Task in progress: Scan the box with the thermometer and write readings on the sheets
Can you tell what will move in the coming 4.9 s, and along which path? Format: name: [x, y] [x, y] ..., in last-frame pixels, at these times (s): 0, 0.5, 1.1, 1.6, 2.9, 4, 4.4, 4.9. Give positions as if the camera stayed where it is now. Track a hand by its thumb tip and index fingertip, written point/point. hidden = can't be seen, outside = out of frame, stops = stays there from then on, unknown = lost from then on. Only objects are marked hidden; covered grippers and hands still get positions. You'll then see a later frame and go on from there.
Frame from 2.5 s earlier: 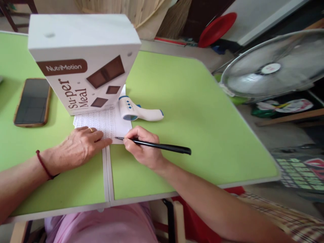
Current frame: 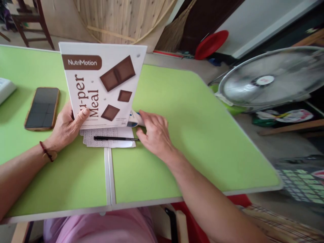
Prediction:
white NutriMotion Super Meal box: [101, 86] [103, 85] [104, 85] [103, 85] [102, 85] [96, 78] [100, 82] [100, 81]
white and blue infrared thermometer: [137, 119] [144, 130] [114, 136] [115, 136] [115, 136] [138, 125] [138, 122] [138, 122]
left hand: [90, 108]/[91, 104] [91, 109]/[92, 100] [91, 109]/[92, 105] [91, 109]/[93, 105] [95, 112]/[92, 110] [91, 110]/[86, 103] [90, 110]/[85, 100] [88, 119]/[81, 97]
right hand: [139, 126]/[137, 112] [127, 154]/[130, 144] [102, 145]/[106, 141] [103, 146]/[108, 143] [102, 150]/[107, 142] [138, 132]/[137, 122] [138, 129]/[137, 120] [138, 129]/[137, 119]

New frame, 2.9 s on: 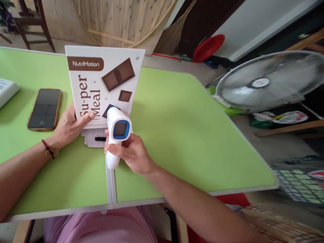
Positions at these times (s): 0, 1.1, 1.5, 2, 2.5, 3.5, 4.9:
white NutriMotion Super Meal box: [103, 86] [97, 80] [102, 84] [101, 83] [101, 83] [103, 81] [108, 81]
black pen: [102, 139] [102, 139] [102, 139] [102, 139] [102, 139] [114, 137] [120, 134]
white and blue infrared thermometer: [116, 134] [138, 126] [138, 123] [138, 123] [138, 122] [140, 120] [140, 120]
left hand: [97, 113]/[94, 111] [93, 111]/[88, 104] [92, 110]/[86, 101] [89, 120]/[83, 99] [89, 119]/[84, 101] [87, 111]/[83, 93] [88, 113]/[82, 89]
right hand: [104, 149]/[109, 142] [138, 132]/[137, 123] [138, 130]/[137, 120] [138, 130]/[137, 120] [138, 129]/[137, 119] [121, 144]/[113, 141] [125, 141]/[120, 135]

